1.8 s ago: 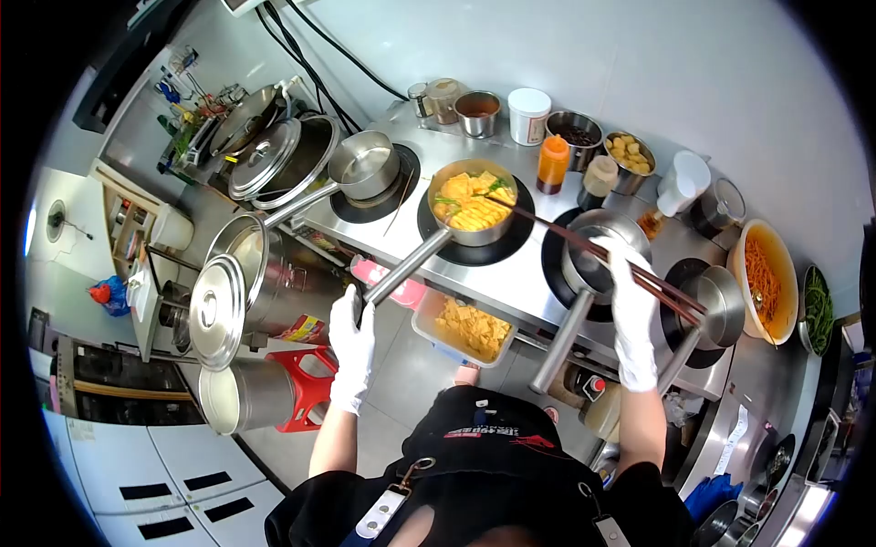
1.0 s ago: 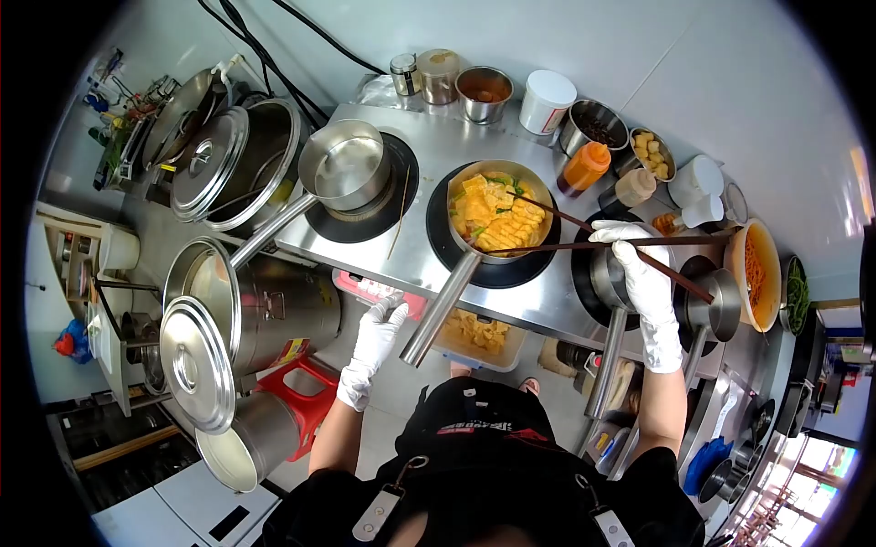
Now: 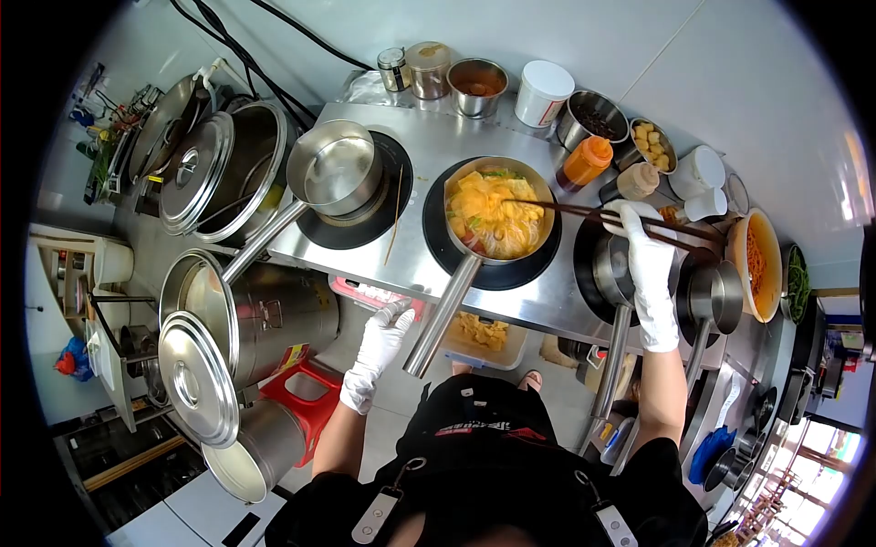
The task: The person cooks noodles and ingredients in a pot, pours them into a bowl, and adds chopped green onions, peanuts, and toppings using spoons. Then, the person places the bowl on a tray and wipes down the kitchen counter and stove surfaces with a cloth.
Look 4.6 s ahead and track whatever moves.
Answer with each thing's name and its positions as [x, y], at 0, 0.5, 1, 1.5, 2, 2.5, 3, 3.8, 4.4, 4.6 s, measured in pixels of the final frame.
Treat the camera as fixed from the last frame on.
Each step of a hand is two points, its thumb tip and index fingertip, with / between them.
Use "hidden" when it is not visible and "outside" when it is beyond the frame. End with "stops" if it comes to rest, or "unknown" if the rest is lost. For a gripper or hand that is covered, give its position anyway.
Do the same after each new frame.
steel saucepan with long handle: [498, 211] [498, 211] [498, 211] [498, 211] [498, 211] [498, 211] [497, 211] [497, 211] [581, 223] [639, 269]
pair of long brown chopsticks: [616, 220] [629, 260] [595, 213] [584, 237] [628, 240] [596, 207] [642, 232] [604, 265] [733, 354] [751, 446]
left hand: [409, 314]/[409, 302] [415, 314]/[414, 303] [421, 316]/[420, 305] [421, 313]/[422, 303] [421, 305]/[422, 295] [423, 309]/[429, 311] [460, 323]/[470, 327] [459, 339]/[459, 330] [492, 402]/[499, 382] [532, 448]/[535, 428]
right hand: [621, 213]/[615, 208] [629, 253]/[624, 244] [581, 202]/[577, 196] [576, 231]/[572, 227] [622, 240]/[619, 232] [574, 198]/[570, 191] [636, 229]/[629, 227] [601, 272]/[600, 262] [732, 366]/[730, 353] [745, 454]/[750, 447]

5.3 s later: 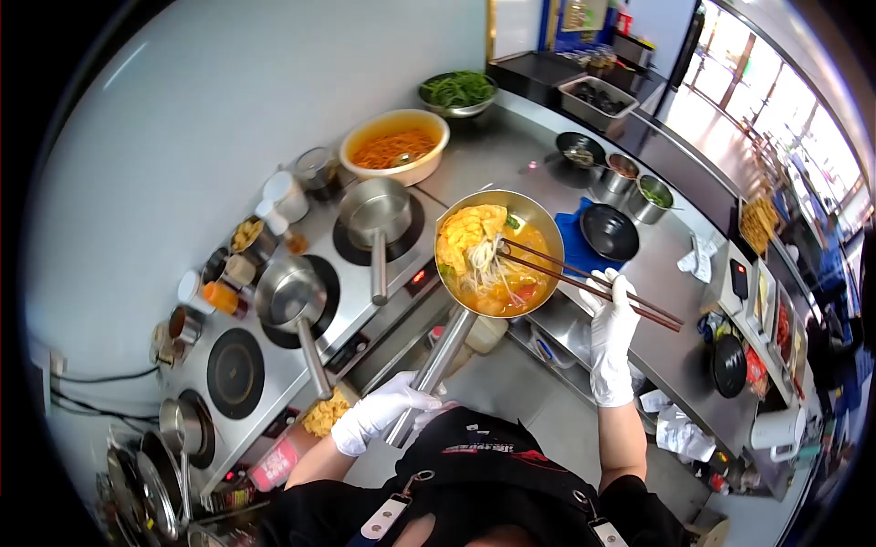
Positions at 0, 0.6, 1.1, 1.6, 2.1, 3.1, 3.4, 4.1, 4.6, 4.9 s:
steel saucepan with long handle: [498, 254] [590, 200] [580, 187] [596, 189] [591, 165] [600, 160] [606, 162] [624, 172] stops
pair of long brown chopsticks: [591, 284] [661, 276] [633, 266] [635, 269] [643, 249] [692, 253] [690, 249] [706, 213] [682, 206] [682, 189]
left hand: [438, 403]/[442, 392] [509, 314]/[510, 311] [513, 297]/[514, 298] [530, 286]/[529, 287] [536, 243]/[533, 246] [553, 219]/[549, 218] [561, 217]/[556, 218] [578, 218]/[571, 217] stops
right hand: [620, 276]/[607, 271] [686, 279]/[676, 274] [661, 274]/[649, 268] [660, 276]/[648, 271] [668, 256]/[657, 251] [717, 257]/[707, 253] [690, 240]/[685, 241] [707, 211]/[706, 207] [680, 200]/[675, 198] [682, 186]/[680, 182]

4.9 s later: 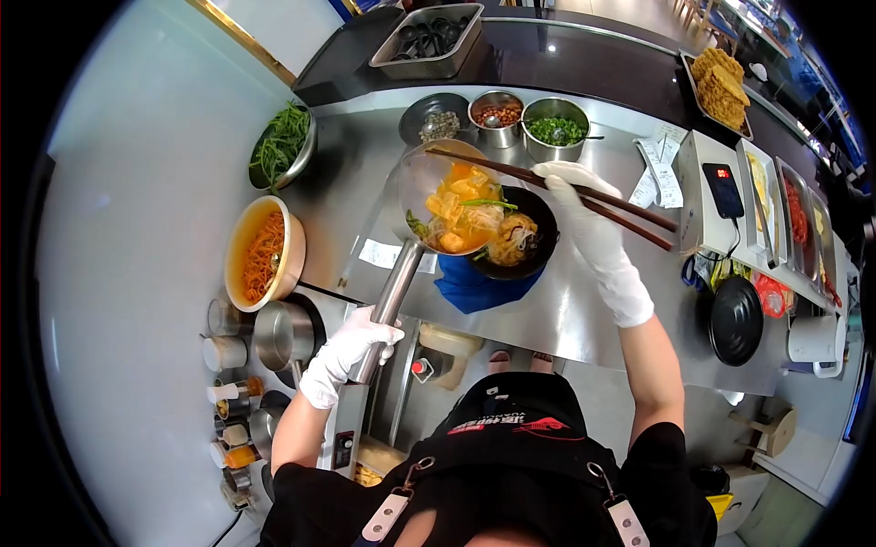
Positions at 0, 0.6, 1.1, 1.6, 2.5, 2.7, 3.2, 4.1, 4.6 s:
steel saucepan with long handle: [450, 198] [448, 200] [465, 195] [471, 197] [464, 196] [464, 196] [462, 197] [457, 195] [454, 193]
pair of long brown chopsticks: [554, 187] [559, 233] [590, 226] [593, 221] [646, 239] [639, 244] [634, 233] [618, 213] [619, 237]
left hand: [401, 336]/[398, 329] [404, 336]/[403, 331] [416, 335]/[411, 324] [418, 336]/[414, 325] [419, 336]/[413, 326] [419, 336]/[413, 326] [422, 338]/[412, 326] [415, 339]/[408, 326] [413, 333]/[406, 320]
right hand: [550, 183]/[545, 174] [544, 229]/[536, 222] [584, 229]/[578, 219] [577, 220]/[572, 213] [643, 228]/[639, 227] [621, 239]/[619, 237] [629, 229]/[626, 225] [648, 193]/[638, 194] [640, 223]/[630, 227]

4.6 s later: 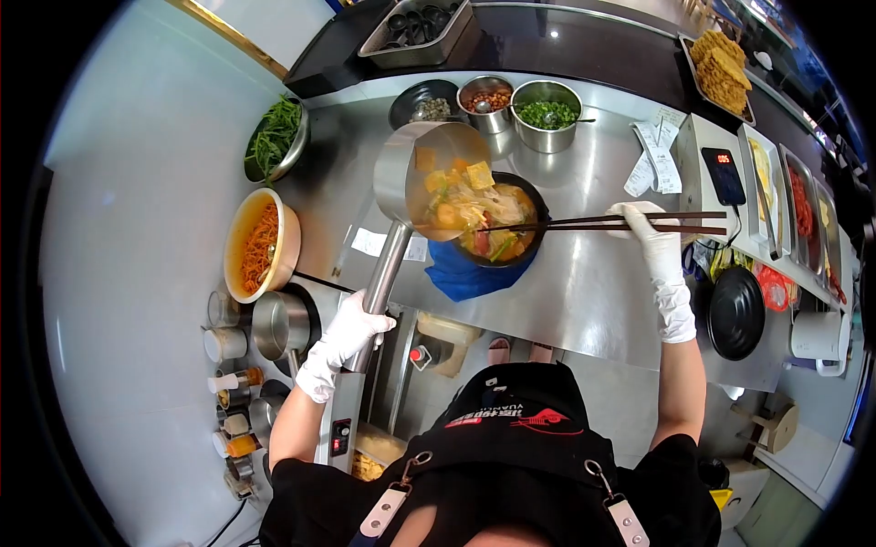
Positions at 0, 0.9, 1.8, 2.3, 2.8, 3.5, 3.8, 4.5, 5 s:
pair of long brown chopsticks: [605, 223] [582, 267] [607, 241] [611, 253] [641, 254] [593, 244] [606, 250] [592, 259] [614, 270]
right hand: [627, 208]/[618, 212] [567, 270]/[565, 262] [636, 234]/[626, 233] [652, 256]/[638, 253] [665, 251]/[659, 241] [635, 249]/[625, 246] [657, 263]/[648, 257] [605, 268]/[600, 264] [628, 279]/[623, 267]

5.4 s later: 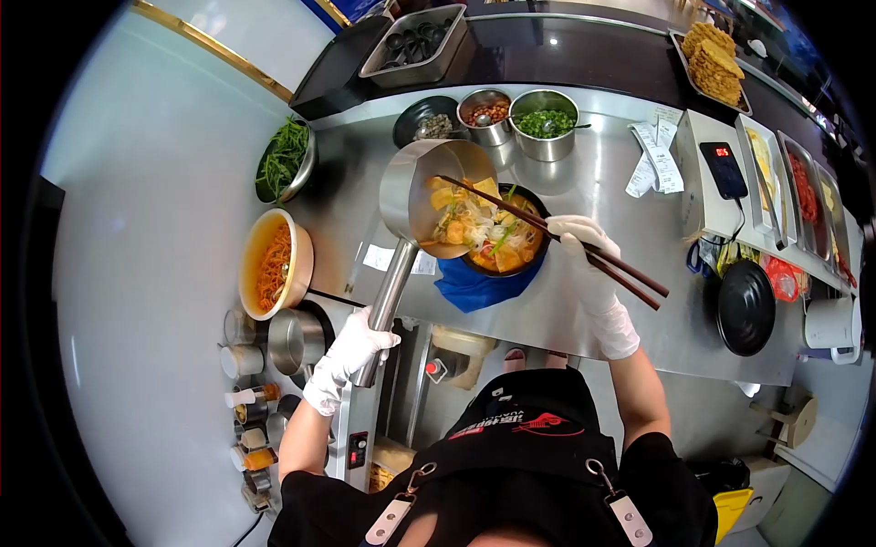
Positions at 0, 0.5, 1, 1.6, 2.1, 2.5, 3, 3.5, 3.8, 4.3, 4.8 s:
steel saucepan with long handle: [438, 196] [458, 194] [452, 188] [458, 187] [466, 187] [470, 184] [466, 185] [459, 181] [450, 174] [454, 183] [473, 193]
pair of long brown chopsticks: [554, 232] [564, 250] [606, 279] [571, 254] [586, 285] [600, 291] [590, 278] [592, 274] [597, 246] [587, 275] [600, 287]
left hand: [398, 339]/[393, 325] [401, 336]/[396, 320] [400, 333]/[392, 314] [397, 337]/[385, 318] [395, 335]/[381, 313] [393, 335]/[381, 313] [391, 336]/[388, 317] stops
right hand: [562, 238]/[558, 228] [559, 258]/[558, 250] [606, 283]/[603, 276] [567, 263]/[566, 251] [577, 291]/[573, 277] [590, 294]/[588, 282] [593, 288]/[588, 279] [600, 284]/[597, 277] [598, 266]/[599, 252] [580, 285]/[579, 272] [596, 291]/[594, 284]

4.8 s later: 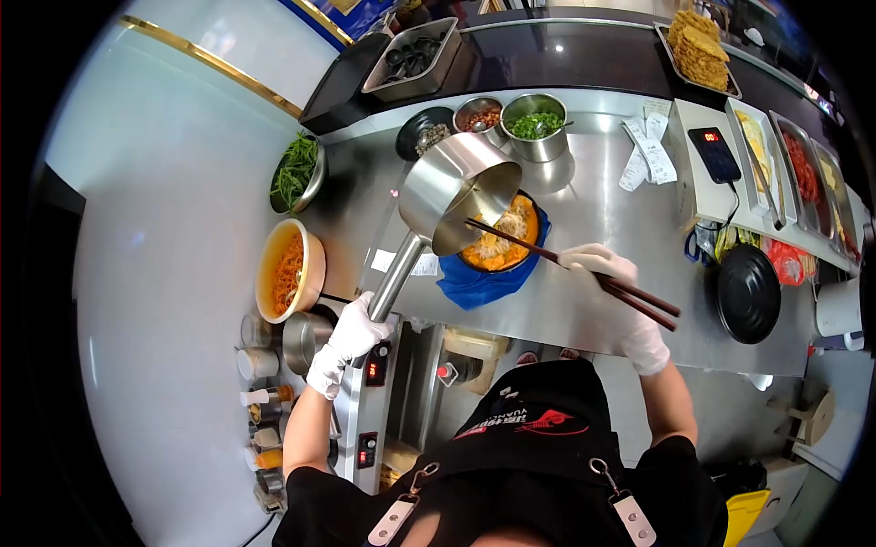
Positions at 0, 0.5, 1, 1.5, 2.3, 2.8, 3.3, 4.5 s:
steel saucepan with long handle: [458, 191] [459, 185] [464, 180] [467, 178] [315, 278] [231, 456] [276, 515] [301, 507]
pair of long brown chopsticks: [572, 267] [588, 255] [573, 266] [587, 268] [568, 256] [489, 278] [466, 258] [523, 222]
left hand: [392, 323]/[386, 308] [394, 321]/[384, 306] [396, 324]/[387, 307] [398, 322]/[389, 302] [342, 420]/[353, 406] [297, 527]/[299, 515] [315, 539]/[320, 540] [348, 515]/[353, 510]
right hand: [569, 271]/[565, 264] [583, 261]/[582, 252] [574, 276]/[568, 264] [590, 273]/[586, 264] [572, 256]/[567, 249] [481, 272]/[478, 268] [450, 250]/[461, 253] [521, 213]/[523, 209]

